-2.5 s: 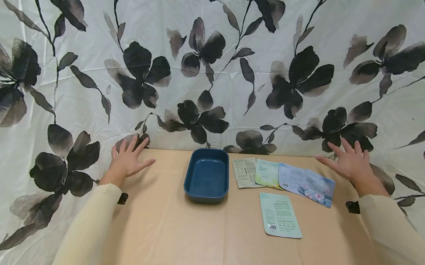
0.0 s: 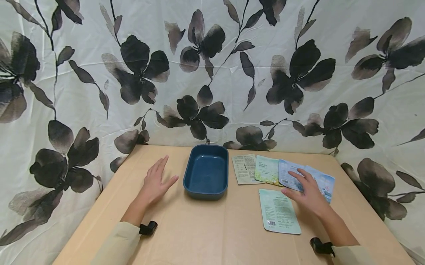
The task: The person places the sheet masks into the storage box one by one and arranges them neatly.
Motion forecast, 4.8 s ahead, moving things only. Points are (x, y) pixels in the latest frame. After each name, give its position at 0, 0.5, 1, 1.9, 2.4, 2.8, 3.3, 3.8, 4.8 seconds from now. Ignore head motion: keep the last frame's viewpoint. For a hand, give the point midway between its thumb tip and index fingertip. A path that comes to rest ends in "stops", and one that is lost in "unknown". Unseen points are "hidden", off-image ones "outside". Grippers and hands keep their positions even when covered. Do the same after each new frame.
left hand: (170, 167) (175, 165) (182, 170) (184, 171) stops
right hand: (286, 181) (281, 184) (278, 191) (280, 197) stops

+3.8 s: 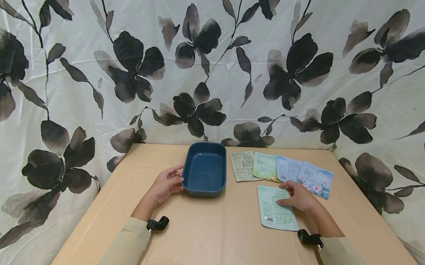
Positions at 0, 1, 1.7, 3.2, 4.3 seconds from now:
mint green sheet mask packet: (277, 208) (275, 208) (270, 206) (256, 198) (248, 187)
right hand: (278, 197) (276, 195) (270, 192) (258, 182) (251, 172)

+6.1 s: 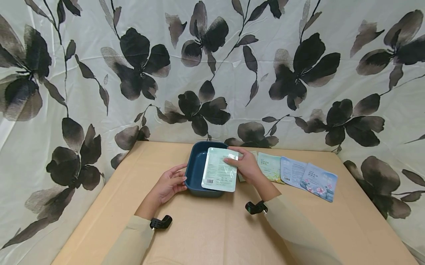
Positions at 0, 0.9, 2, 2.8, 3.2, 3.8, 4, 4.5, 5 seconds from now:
mint green sheet mask packet: (220, 169) (212, 166) (210, 170) (210, 171) (210, 171) (209, 175) stops
right hand: (225, 154) (214, 151) (215, 158) (218, 159) (218, 159) (223, 161) (224, 162) (230, 167) (240, 174)

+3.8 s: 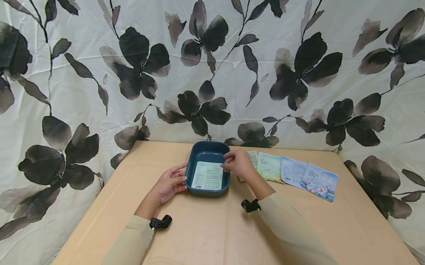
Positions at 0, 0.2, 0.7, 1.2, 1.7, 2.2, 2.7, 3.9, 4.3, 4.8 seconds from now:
right hand: (222, 162) (223, 163) (229, 169) (239, 176) (248, 184) (259, 186) (271, 187) (306, 185) (318, 182) (329, 179)

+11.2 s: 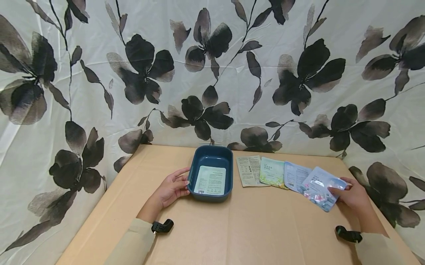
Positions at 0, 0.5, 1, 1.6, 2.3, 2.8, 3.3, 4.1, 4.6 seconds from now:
blue sheet mask packet with pink flowers: (323, 188) (322, 189) (321, 191) (319, 193) (318, 195) (313, 195) (305, 194) (291, 190) (279, 188)
right hand: (339, 185) (338, 185) (338, 187) (336, 187) (334, 190) (326, 189) (318, 186) (304, 182) (292, 178)

